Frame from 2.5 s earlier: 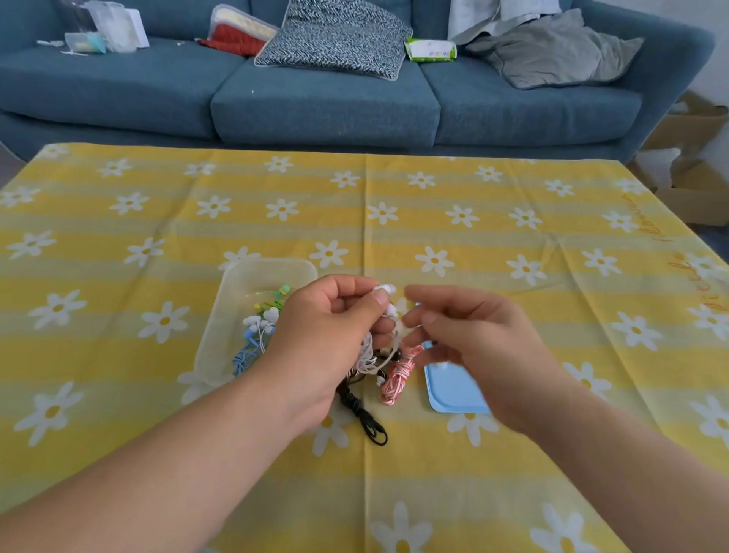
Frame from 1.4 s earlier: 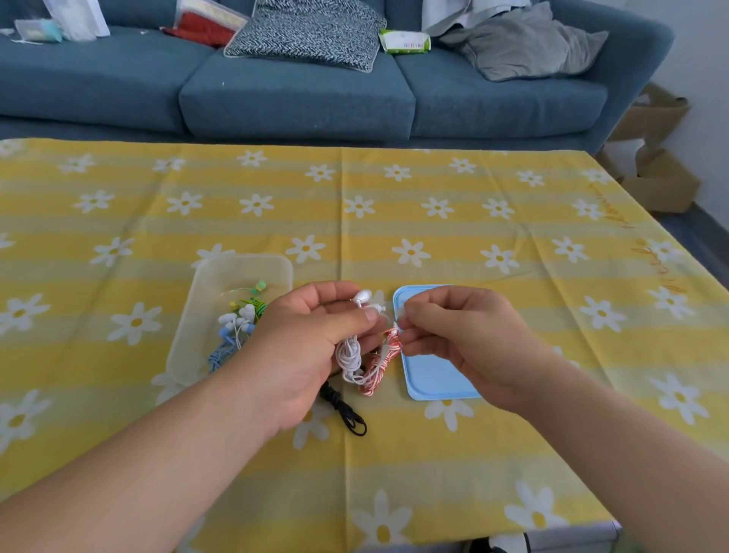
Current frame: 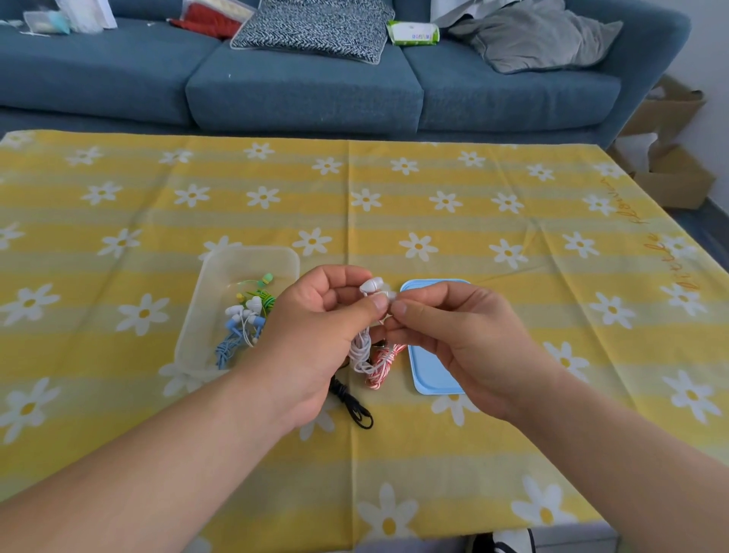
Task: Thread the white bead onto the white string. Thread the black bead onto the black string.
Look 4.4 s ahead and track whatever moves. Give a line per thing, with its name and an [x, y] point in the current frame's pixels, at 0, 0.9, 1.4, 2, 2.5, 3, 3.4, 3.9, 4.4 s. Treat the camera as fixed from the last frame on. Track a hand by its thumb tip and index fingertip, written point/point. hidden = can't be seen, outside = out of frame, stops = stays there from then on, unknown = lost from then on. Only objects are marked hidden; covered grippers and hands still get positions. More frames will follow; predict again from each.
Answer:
white earphones: [363, 337] [225, 309] stops
black earphones: [350, 401] [350, 401] [350, 401] [370, 385] [340, 280] [315, 302] [346, 315] [352, 317] [355, 325]
left hand: [385, 302]/[374, 280] [226, 272]/[217, 256] [260, 259]/[276, 243] [350, 378]/[358, 377] [341, 259]/[340, 268] [341, 300]/[348, 278] [387, 327]/[395, 318] [388, 322]/[400, 309] [397, 315]/[397, 306]
right hand: [401, 315]/[396, 314] [295, 309]/[277, 301] [330, 297]/[308, 288] [399, 356]/[388, 372] [369, 344]/[363, 304] [400, 297]/[383, 284] [396, 325]/[385, 325] [416, 338]/[404, 347] [419, 343]/[409, 329]

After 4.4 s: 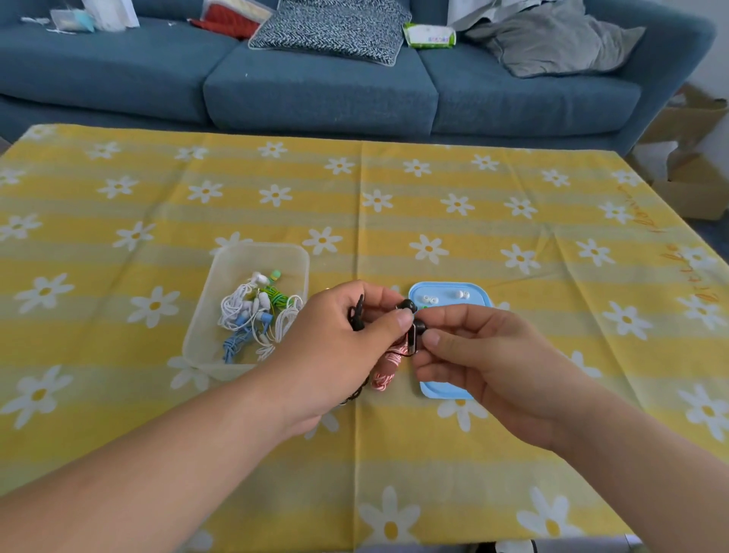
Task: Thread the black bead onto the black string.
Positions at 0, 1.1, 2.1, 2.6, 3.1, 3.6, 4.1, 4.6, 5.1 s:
black earphones: [362, 325] [390, 369] [360, 333] [360, 327] [360, 321] [361, 319] [357, 318] [354, 321] [354, 326]
black ear tip: [476, 319] [476, 319] [401, 294] [406, 277] [403, 270] [396, 273] [388, 274] [381, 270] [380, 276]
left hand: [406, 315]/[406, 307] [413, 328]/[427, 312] [374, 284]/[386, 270] [381, 272]/[391, 266] [385, 273]/[396, 265] [382, 273]/[390, 267] [376, 271]/[384, 266] [372, 272]/[377, 265] [373, 278]/[386, 255]
right hand: [428, 345]/[417, 330] [501, 325]/[489, 318] [407, 305]/[402, 295] [413, 293]/[409, 288] [407, 287]/[401, 284] [394, 285]/[385, 290] [400, 286]/[392, 291] [398, 304]/[382, 280] [400, 322]/[385, 281]

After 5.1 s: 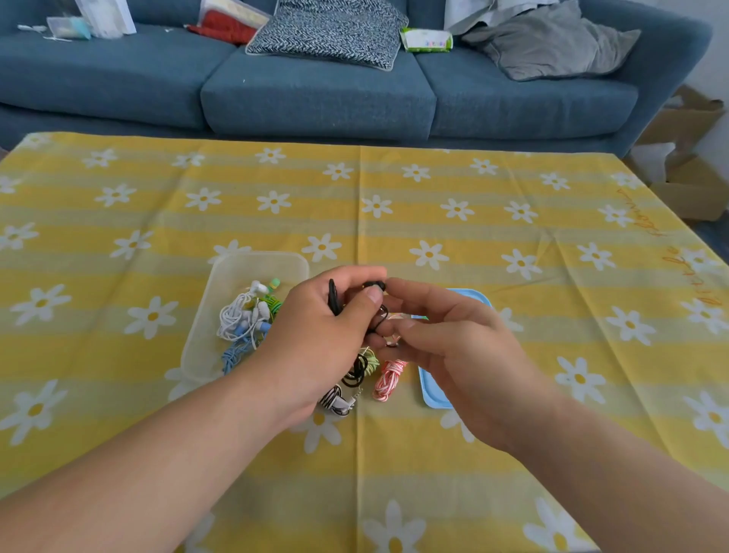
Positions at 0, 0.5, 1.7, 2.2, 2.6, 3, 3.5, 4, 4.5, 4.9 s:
black earphones: [355, 339] [352, 341] [358, 366] [358, 357] [361, 350] [362, 351] [362, 352] [362, 354] [364, 355] [359, 341]
black ear tip: hidden hidden [461, 318] [432, 297] [401, 295] [399, 293] [396, 294] [393, 294] stops
left hand: [374, 288]/[387, 265] [382, 307]/[371, 294] [391, 319]/[395, 314] [386, 303]/[388, 303] [385, 295]/[390, 300] [384, 297]/[387, 301] [383, 297]/[386, 300] [380, 298]/[385, 304] [378, 299]/[383, 306] [378, 299]/[373, 303]
right hand: [402, 332]/[387, 290] [423, 325]/[411, 306] [474, 310]/[465, 312] [444, 308]/[436, 297] [410, 312]/[401, 298] [411, 304]/[398, 297] [404, 307]/[399, 302] [399, 308]/[398, 304] [397, 307]/[399, 305] [402, 306]/[396, 310]

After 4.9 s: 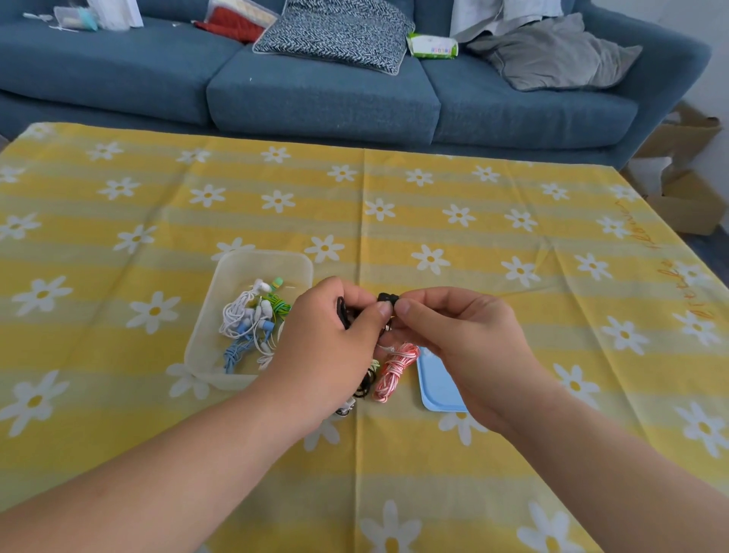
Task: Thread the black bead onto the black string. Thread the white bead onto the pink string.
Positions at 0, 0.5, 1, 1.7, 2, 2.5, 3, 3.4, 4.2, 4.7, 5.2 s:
black earphones: [362, 342] [362, 316] [366, 362] [353, 373] [343, 359] [240, 317] [267, 324] [269, 332] [246, 348] stops
pink striped earphones: [394, 372] [394, 372] [394, 372] [394, 372] [394, 372] [394, 372] [394, 372] [394, 372] [400, 315] [353, 325] [320, 337]
black ear tip: [394, 300] [399, 299] [402, 308] [399, 321] [384, 301] hidden hidden hidden hidden hidden hidden
left hand: [383, 302]/[378, 306] [385, 307]/[378, 310] [389, 313]/[386, 318] [391, 325]/[397, 314] [374, 312]/[379, 299] [258, 255]/[258, 255] [278, 331]/[283, 292] [256, 330]/[252, 326] [414, 321]/[402, 338] [410, 317]/[401, 303] [380, 305]/[373, 300]
right hand: [406, 310]/[400, 313] [408, 311]/[401, 312] [407, 318]/[403, 308] [403, 329]/[394, 319] [404, 309]/[396, 295] [307, 299]/[271, 262] [302, 288]/[280, 269] [356, 299]/[332, 289] [487, 330]/[462, 318] [423, 357]/[389, 329] [405, 333]/[384, 305]

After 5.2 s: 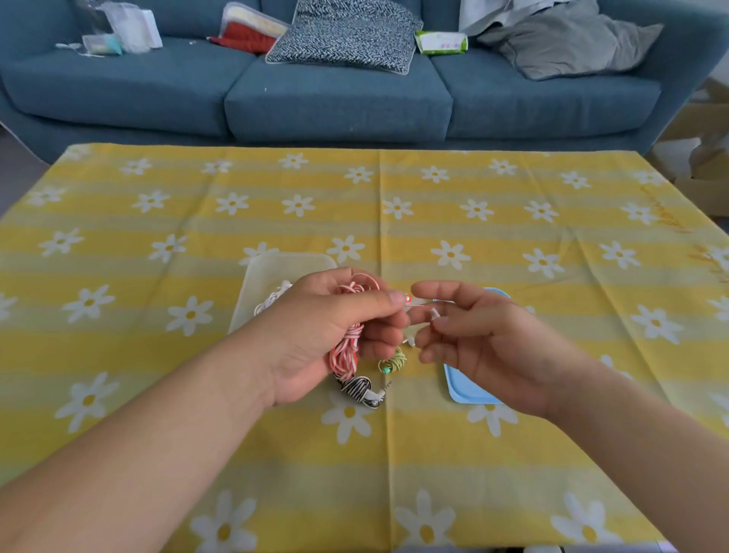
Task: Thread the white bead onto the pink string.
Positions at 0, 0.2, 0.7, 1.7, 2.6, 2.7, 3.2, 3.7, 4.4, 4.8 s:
pink striped earphones: [349, 333] [347, 328] [360, 333] [396, 305] [400, 339] [402, 341] [391, 342] [390, 313] [390, 306] [389, 303]
left hand: [407, 299]/[400, 295] [391, 279]/[399, 272] [402, 284]/[405, 284] [436, 292]/[437, 285] [426, 316]/[431, 303] [429, 318]/[436, 307] [421, 316]/[425, 308] [428, 295]/[432, 284] [427, 297]/[431, 283] [424, 291]/[425, 288]
right hand: [431, 326]/[409, 300] [434, 313]/[418, 290] [432, 311]/[430, 291] [447, 324]/[441, 321] [481, 339]/[484, 332] [469, 345]/[476, 342] [460, 328]/[460, 318] [450, 301]/[436, 299] [444, 298]/[434, 297] [436, 303]/[429, 300]

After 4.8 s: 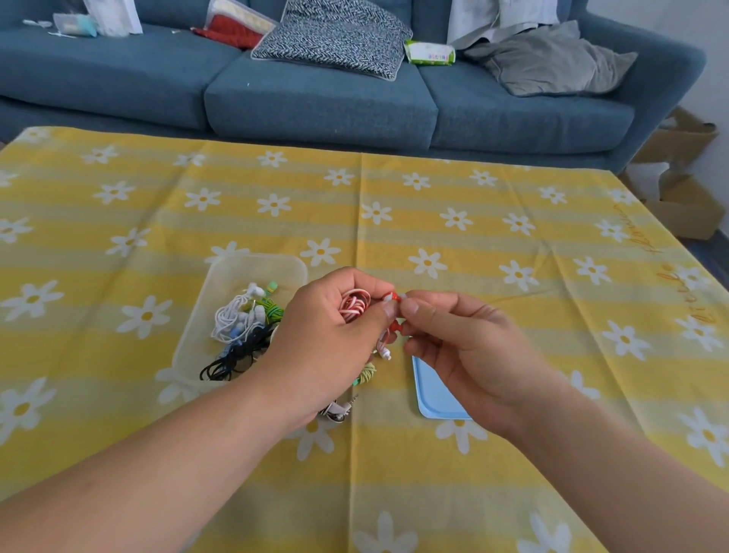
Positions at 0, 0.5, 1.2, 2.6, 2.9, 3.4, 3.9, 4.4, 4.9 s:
pink striped earphones: [358, 311] [358, 313] [360, 316] [357, 348] [357, 352] [361, 347] [359, 343] [358, 338] [355, 337]
translucent white ear tip: hidden hidden hidden hidden [398, 325] [413, 316] [409, 315] [407, 314] [397, 314]
left hand: [395, 300]/[395, 297] [399, 304]/[393, 300] [397, 304]/[405, 294] [388, 311]/[385, 304] [390, 310]/[387, 303] [397, 320]/[391, 299] [392, 329]/[392, 299] [396, 327]/[392, 305] [394, 320]/[385, 300]
right hand: [406, 313]/[399, 310] [407, 310]/[396, 305] [426, 315]/[403, 308] [410, 344]/[415, 334] [401, 340]/[400, 331] [415, 329]/[403, 322] [413, 332]/[404, 322] [412, 329]/[405, 318] [406, 330]/[401, 316]

